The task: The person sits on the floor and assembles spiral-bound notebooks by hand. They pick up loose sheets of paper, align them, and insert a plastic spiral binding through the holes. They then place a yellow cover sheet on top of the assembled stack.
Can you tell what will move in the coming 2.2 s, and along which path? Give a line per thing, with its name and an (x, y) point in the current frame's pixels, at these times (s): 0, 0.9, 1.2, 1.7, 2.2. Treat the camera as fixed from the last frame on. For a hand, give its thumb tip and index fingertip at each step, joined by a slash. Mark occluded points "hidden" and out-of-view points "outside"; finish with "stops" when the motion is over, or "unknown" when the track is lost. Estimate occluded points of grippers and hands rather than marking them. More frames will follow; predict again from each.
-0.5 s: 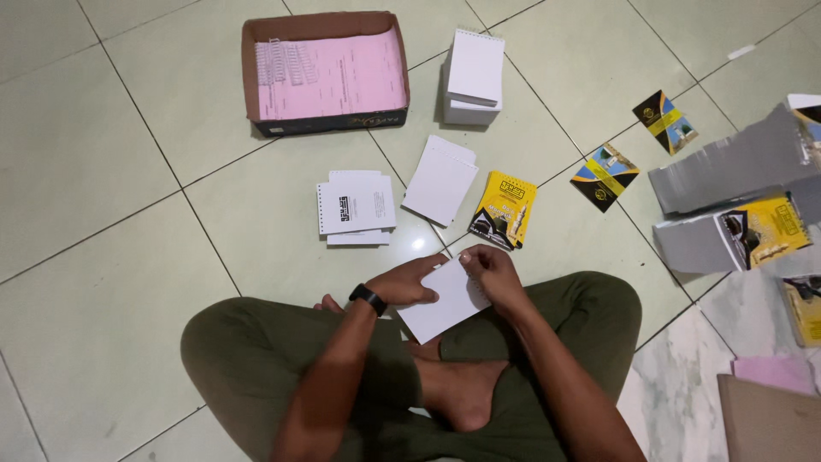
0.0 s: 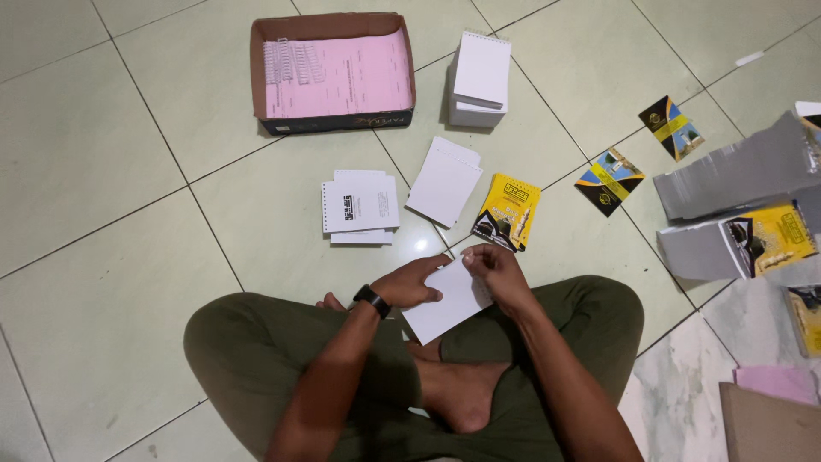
white paper stack with spiral binding: (448, 302) (444, 302) (440, 299) (435, 292) (433, 291)
left hand: (444, 295)/(453, 259) (441, 294)/(449, 254) (439, 292)/(443, 251) (436, 288)/(440, 246) (433, 289)/(443, 252)

